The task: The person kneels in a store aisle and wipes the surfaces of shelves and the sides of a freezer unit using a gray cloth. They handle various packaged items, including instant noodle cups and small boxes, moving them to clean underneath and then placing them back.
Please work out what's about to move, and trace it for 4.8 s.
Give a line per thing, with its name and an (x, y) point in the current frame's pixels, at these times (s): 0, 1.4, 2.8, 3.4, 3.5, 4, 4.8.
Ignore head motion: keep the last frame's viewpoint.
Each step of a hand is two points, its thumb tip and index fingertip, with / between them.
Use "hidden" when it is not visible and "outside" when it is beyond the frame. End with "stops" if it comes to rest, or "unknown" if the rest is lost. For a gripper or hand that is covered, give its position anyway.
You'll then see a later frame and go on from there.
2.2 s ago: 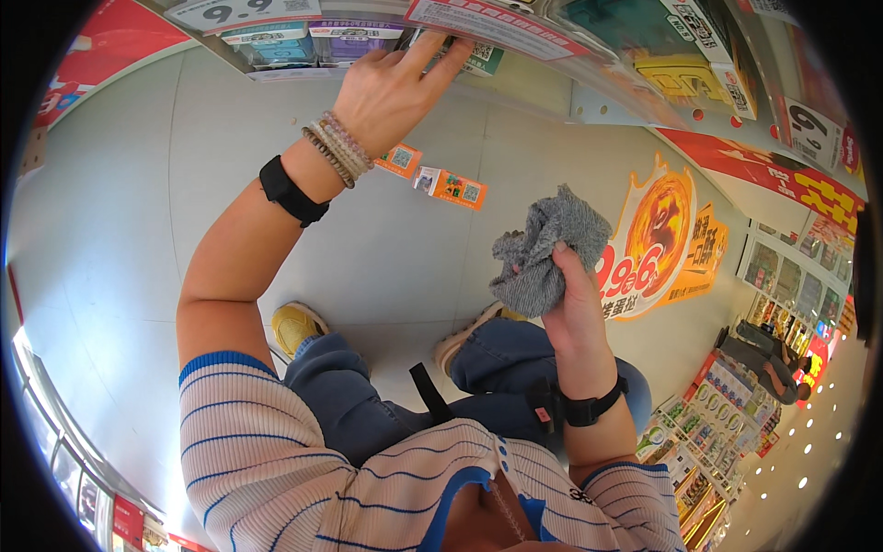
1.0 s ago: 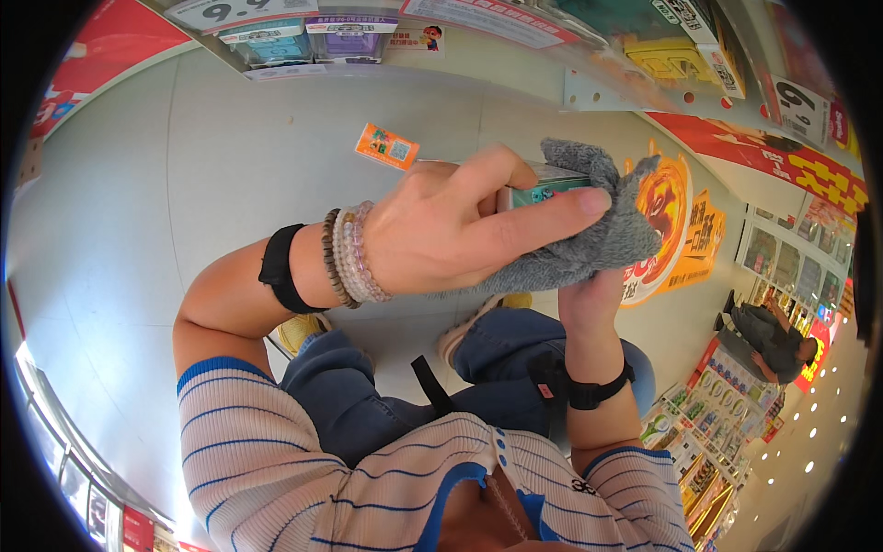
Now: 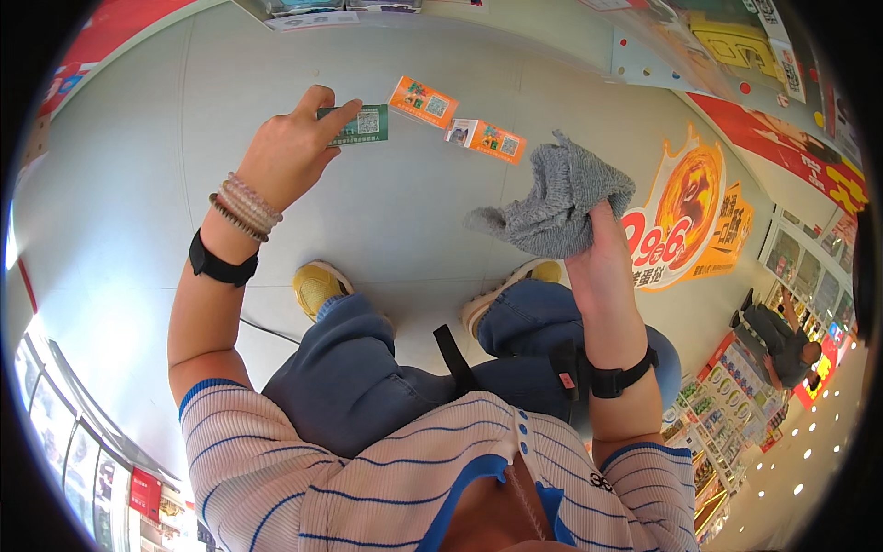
gray cloth: (559, 200) (546, 200) (546, 201) (553, 195) (588, 182) (653, 213) (548, 206)
green toy box: (355, 124) (340, 110) stops
purple toy box: outside outside outside (452, 10) (473, 35) (577, 174) (235, 95)
left hand: (331, 147)/(358, 105) (393, 19)/outside (443, 3)/outside (445, 32)/outside (454, 74)/(453, 25) (526, 204)/(558, 156) (262, 117)/(209, 94)
right hand: (600, 188)/(573, 169) (574, 196)/(558, 175) (573, 193)/(544, 183) (576, 196)/(557, 177) (573, 204)/(578, 172) (642, 212)/(621, 169) (568, 203)/(540, 180)

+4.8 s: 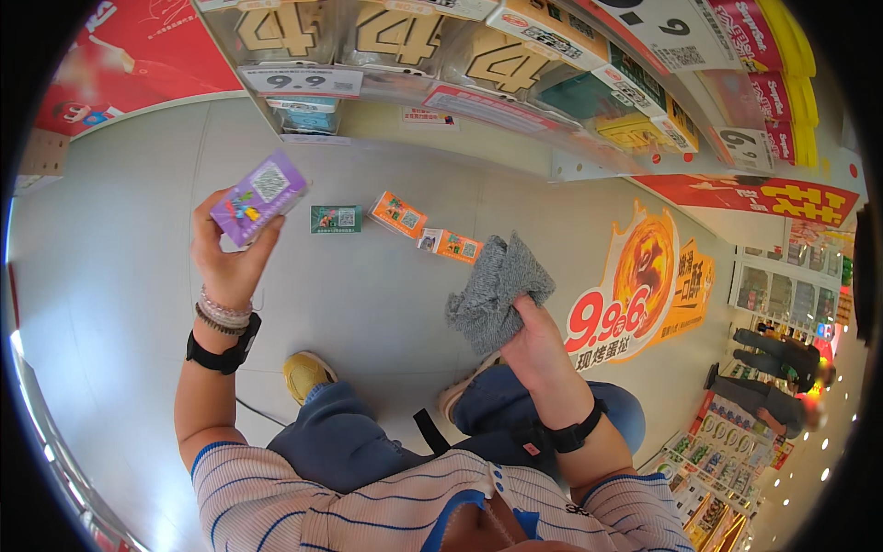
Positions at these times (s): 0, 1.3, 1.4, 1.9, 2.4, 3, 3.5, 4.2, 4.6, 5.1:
gray cloth: (498, 291) (484, 293) (483, 292) (476, 293) (479, 282) (514, 277) (497, 320) (512, 281) (488, 288) (483, 291)
light blue toy box: (305, 115) (307, 114) (311, 111) (305, 124) (327, 150) (488, 297) (456, 266) (440, 242) (387, 147) (399, 132)
left hand: (274, 220)/(235, 193) (317, 134)/(301, 91) (316, 131)/(300, 87) (308, 150)/(298, 113) (305, 185)/(309, 146) (460, 311)/(513, 303) (455, 235)/(413, 154) (422, 226)/(413, 154) (372, 179)/(373, 119) (379, 151)/(381, 109)
right hand: (513, 286)/(490, 271) (505, 286)/(491, 267) (505, 285)/(488, 267) (497, 286)/(479, 269) (488, 289)/(473, 276) (503, 298)/(500, 264) (516, 266)/(470, 257) (521, 271)/(503, 257) (494, 292)/(483, 270) (486, 300)/(477, 274)

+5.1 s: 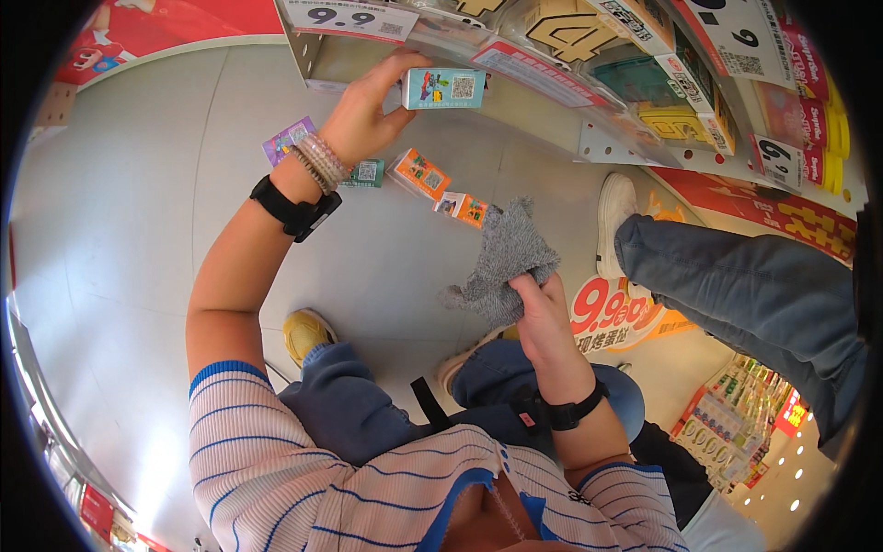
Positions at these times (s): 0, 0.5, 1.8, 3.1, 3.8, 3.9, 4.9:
gray cloth: (506, 262) (505, 262) (509, 266) (497, 263) (509, 309) (508, 311) (565, 184)
green toy box: (364, 172) (364, 172) (356, 185) (450, 171) (497, 262) (497, 264) (577, 142)
left hand: (415, 106)/(424, 63) (427, 73)/(428, 49) (340, 172)/(350, 136) (414, 215)/(426, 124) (461, 290)/(512, 210) (463, 293)/(514, 210) (415, 91)/(403, 45)
right hand: (509, 272)/(501, 244) (507, 274)/(501, 245) (526, 264)/(516, 239) (490, 281)/(496, 256) (483, 301)/(519, 235) (485, 304)/(518, 238) (571, 167)/(597, 139)

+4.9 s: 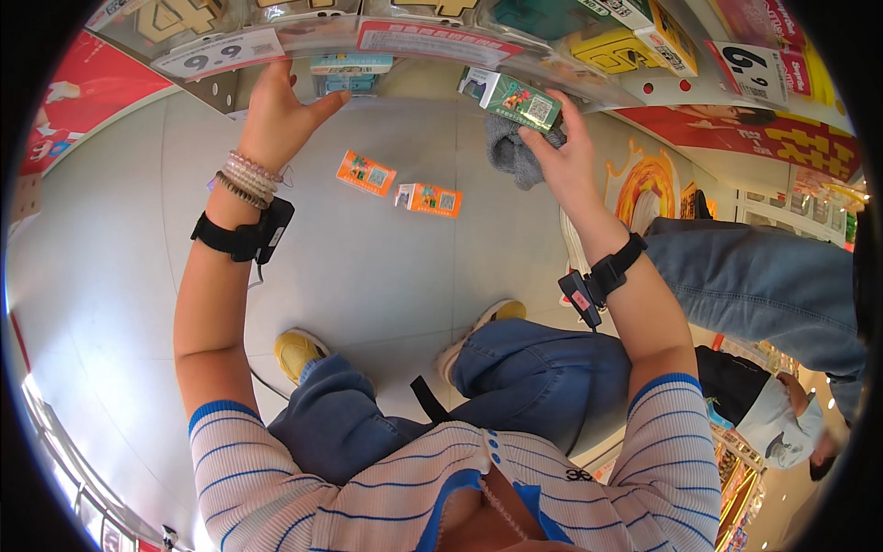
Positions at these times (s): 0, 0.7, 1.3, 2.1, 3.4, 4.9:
gray cloth: (519, 149) (495, 132) (497, 134) (505, 277) (444, 331) (438, 341)
green toy box: (515, 101) (486, 87) (477, 85) stops
light blue toy box: (349, 75) (416, 83) (411, 75) stops
orange toy box: (366, 174) (366, 174) (366, 174) (364, 202) (325, 80) (333, 72)
orange toy box: (429, 200) (429, 200) (429, 200) (429, 200) (429, 200) (409, 216)
left hand: (333, 93)/(311, 51) (402, 92)/(387, 62) (369, 91)/(356, 55) (327, 163)/(335, 151) (315, 102)/(294, 59) (406, 218)/(404, 188)
right hand: (521, 130)/(544, 94) (501, 102)/(502, 85) (500, 104)/(516, 70) (513, 258)/(495, 224) (448, 332)/(431, 293) (442, 346)/(431, 302)

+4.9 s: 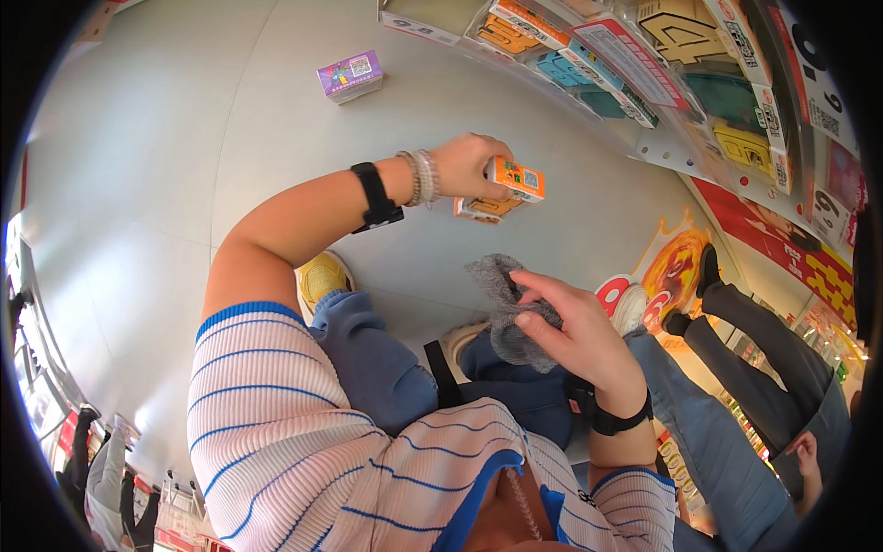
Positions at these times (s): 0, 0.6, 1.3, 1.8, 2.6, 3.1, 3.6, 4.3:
gray cloth: (513, 315) (510, 312) (513, 310) (512, 307) (509, 306) (514, 304) (544, 276) (621, 299)
purple toy box: (350, 77) (350, 77) (350, 77) (350, 77) (350, 77) (350, 75) (492, 127) (681, 187)
orange toy box: (502, 189) (448, 88) (451, 6) outside (453, 3) stops
left hand: (501, 190)/(508, 162) (423, 57)/(420, 34) (415, 31)/outside (425, 9)/outside outside (343, 97)/(334, 64) (442, 125)/(457, 76) (632, 173)/(664, 165)
right hand: (518, 321)/(519, 277) (516, 320)/(515, 276) (514, 320)/(514, 277) (514, 320)/(512, 273) (513, 317)/(511, 274) (519, 309)/(517, 267) (560, 261)/(572, 216) (621, 294)/(632, 254)

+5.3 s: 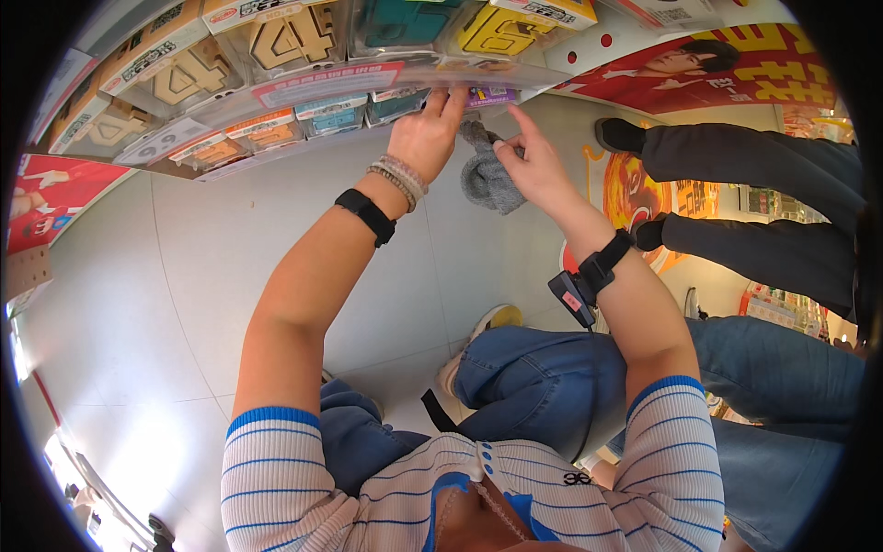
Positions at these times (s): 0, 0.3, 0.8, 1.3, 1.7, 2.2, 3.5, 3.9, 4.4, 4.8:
gray cloth: (493, 172) (487, 153) (483, 150) (474, 148) (475, 149) (475, 148) (119, 143) (196, 236) (143, 489) hidden
left hand: (455, 116)/(461, 83) (446, 119)/(459, 79) (417, 130)/(443, 100) (405, 122)/(425, 86) (399, 132)/(422, 97) (354, 127)/(366, 88) (85, 163)/(81, 143) (170, 237)/(171, 223) (122, 488)/(126, 474) unknown
right hand: (498, 145)/(509, 112) (494, 129)/(514, 84) (490, 115)/(504, 75) (482, 103)/(500, 70) (482, 104)/(500, 71) (482, 104)/(499, 69) (345, 295)/(282, 221) (221, 544)/(159, 472) unknown

